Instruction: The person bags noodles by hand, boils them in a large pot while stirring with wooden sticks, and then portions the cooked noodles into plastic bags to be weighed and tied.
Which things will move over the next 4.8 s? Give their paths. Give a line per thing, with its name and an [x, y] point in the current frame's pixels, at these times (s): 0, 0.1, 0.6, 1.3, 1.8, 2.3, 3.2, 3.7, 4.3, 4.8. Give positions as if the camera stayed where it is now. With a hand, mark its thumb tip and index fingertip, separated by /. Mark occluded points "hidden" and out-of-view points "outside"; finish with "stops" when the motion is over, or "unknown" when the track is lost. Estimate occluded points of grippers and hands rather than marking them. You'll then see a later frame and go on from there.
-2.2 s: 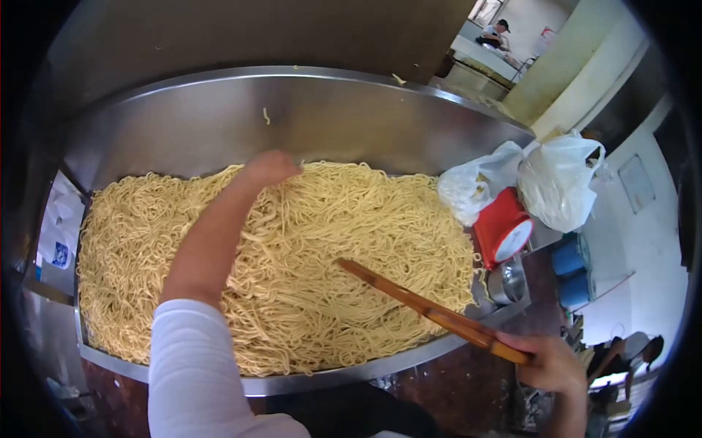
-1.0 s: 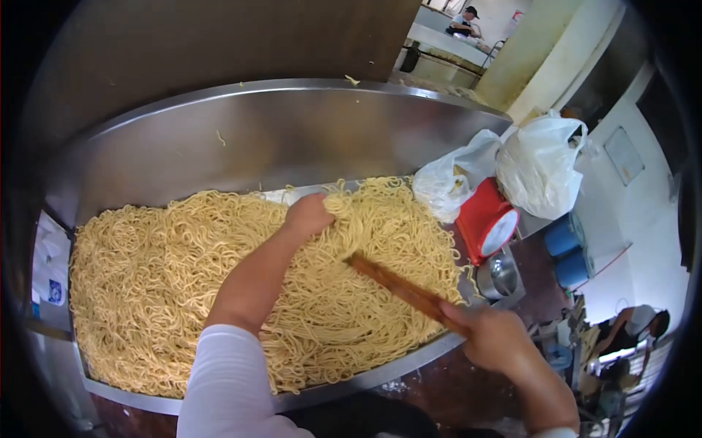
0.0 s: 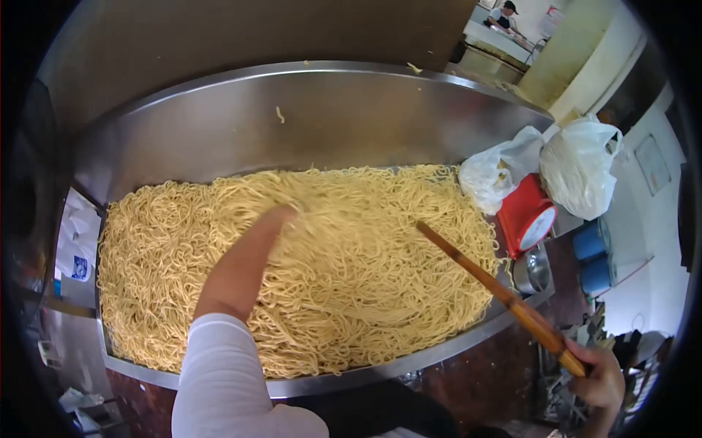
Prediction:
pair of long wooden sticks: [507, 298] [456, 285] [472, 322] [429, 344] [500, 273] [542, 283] [480, 292] stops
white plastic bag of noodles: [578, 169] [578, 169] [578, 169] [578, 169] [578, 169] [578, 169] [578, 169] [578, 175] [568, 169] [563, 168]
pile of yellow noodles: [296, 268] [278, 270] [276, 267] [293, 289] [364, 271] [484, 259] [647, 257] stops
left hand: [306, 219]/[299, 212] [335, 253]/[332, 239] [300, 336]/[285, 292] [298, 348]/[297, 321] [392, 260]/[368, 234] [373, 258]/[357, 258] [508, 256]/[490, 228] [620, 146]/[616, 125] [593, 130]/[589, 104] [599, 159]/[595, 154]
right hand: [567, 380]/[564, 343] [535, 350]/[522, 315] [556, 370]/[544, 335] [494, 397]/[480, 357] [538, 307]/[525, 278] [582, 314]/[571, 291] [626, 217]/[622, 213] [620, 159]/[616, 153] [613, 148]/[608, 150] [602, 146]/[596, 141]

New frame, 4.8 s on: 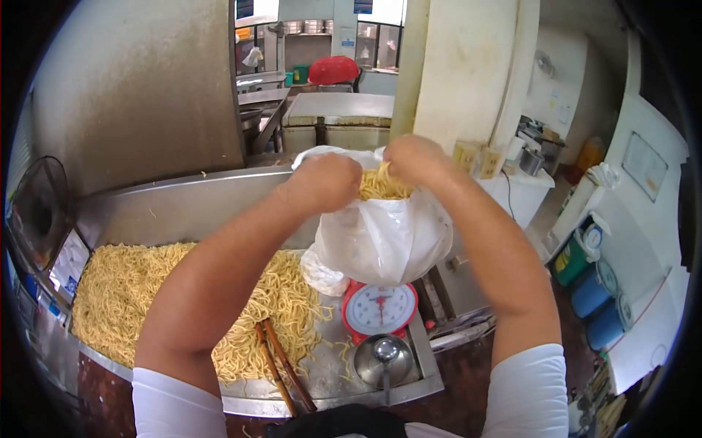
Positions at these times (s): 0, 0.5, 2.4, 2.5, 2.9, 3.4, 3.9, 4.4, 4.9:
small bunch of noodle strands: hidden hidden hidden hidden hidden hidden hidden [385, 162] [300, 43]
left hand: [346, 188]/[350, 184] [369, 96]/[378, 110] unknown
right hand: [398, 165]/[390, 165] [378, 57]/[373, 63] unknown

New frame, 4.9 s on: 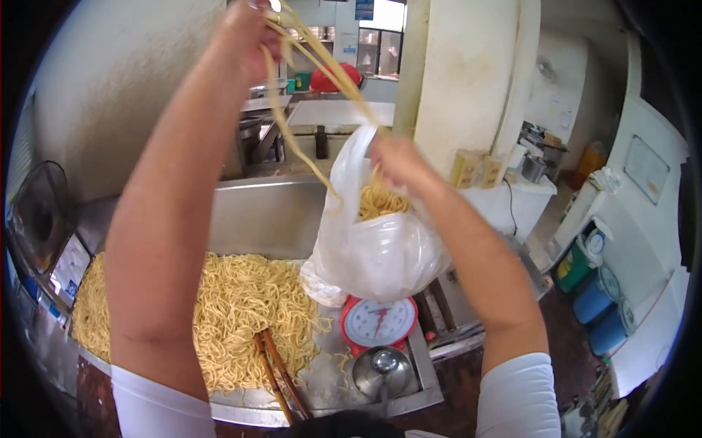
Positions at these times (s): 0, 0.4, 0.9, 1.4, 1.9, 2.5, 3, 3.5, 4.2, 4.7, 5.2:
white plastic bag of noodles: [381, 235] [384, 238] [384, 238] [381, 237] [353, 267] [375, 235] [382, 245] [379, 237] [332, 207] [155, 368] [149, 400]
small bunch of noodle strands: [294, 55] [328, 92] [326, 99] [68, 193] [127, 233] hidden hidden hidden hidden hidden hidden
left hand: outside/[260, 5] [315, 66]/[324, 72] [303, 65]/[314, 80] [54, 149]/[61, 147] [108, 202]/[127, 193] [152, 269]/[157, 259] [375, 197]/[357, 168] [314, 147]/[330, 146] [194, 90]/[192, 107] [93, 269]/[92, 255] [154, 376]/[147, 369]
right hand: [368, 140]/[371, 161] [332, 77]/[358, 93] [362, 106]/[372, 117] [393, 162]/[396, 164] [252, 235]/[285, 222] [383, 161]/[402, 161] [423, 206]/[433, 201] [440, 169]/[438, 169] outside [123, 170]/[126, 209] [127, 379]/[122, 373]

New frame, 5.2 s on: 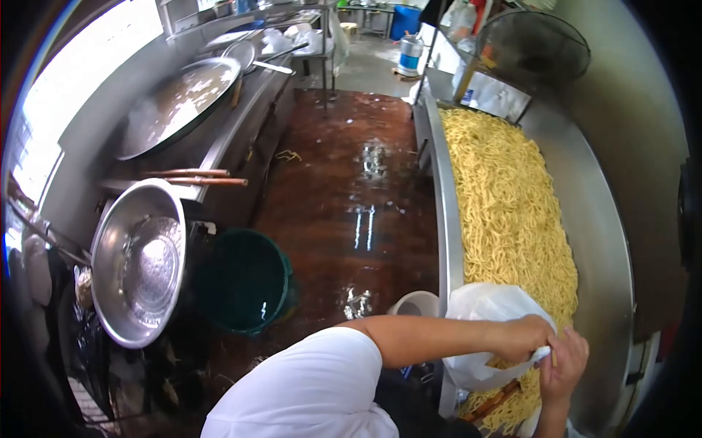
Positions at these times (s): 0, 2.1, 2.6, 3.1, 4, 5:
white plastic bag of noodles: [494, 328] [499, 336] [488, 337] [497, 336] [502, 345] [488, 336]
left hand: [532, 353]/[541, 348] [210, 246]/[205, 248] [355, 269]/[361, 272] [503, 363]/[500, 361] [496, 317]/[502, 317] [515, 348]/[518, 345]
right hand: [549, 350]/[554, 342] [532, 333]/[531, 347] [525, 358]/[521, 361] [512, 360]/[510, 367] [525, 345]/[515, 361] [523, 354]/[520, 357]

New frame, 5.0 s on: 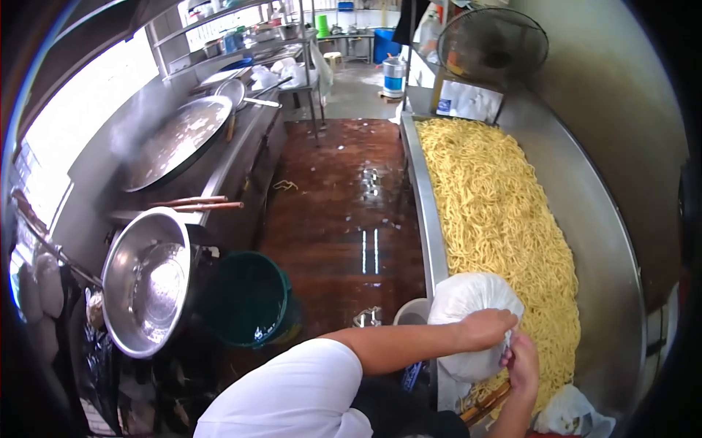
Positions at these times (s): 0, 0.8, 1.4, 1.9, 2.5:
white plastic bag of noodles: [474, 321] [474, 322] [489, 324] [494, 327] [487, 321]
left hand: [502, 328]/[506, 325] [505, 321]/[512, 311] [490, 332]/[497, 327] [508, 321]/[515, 310] [494, 328]/[514, 308]
right hand: [514, 334]/[510, 338] [517, 325]/[517, 313] [510, 329]/[501, 331] [511, 338]/[518, 331] [506, 337]/[511, 327]

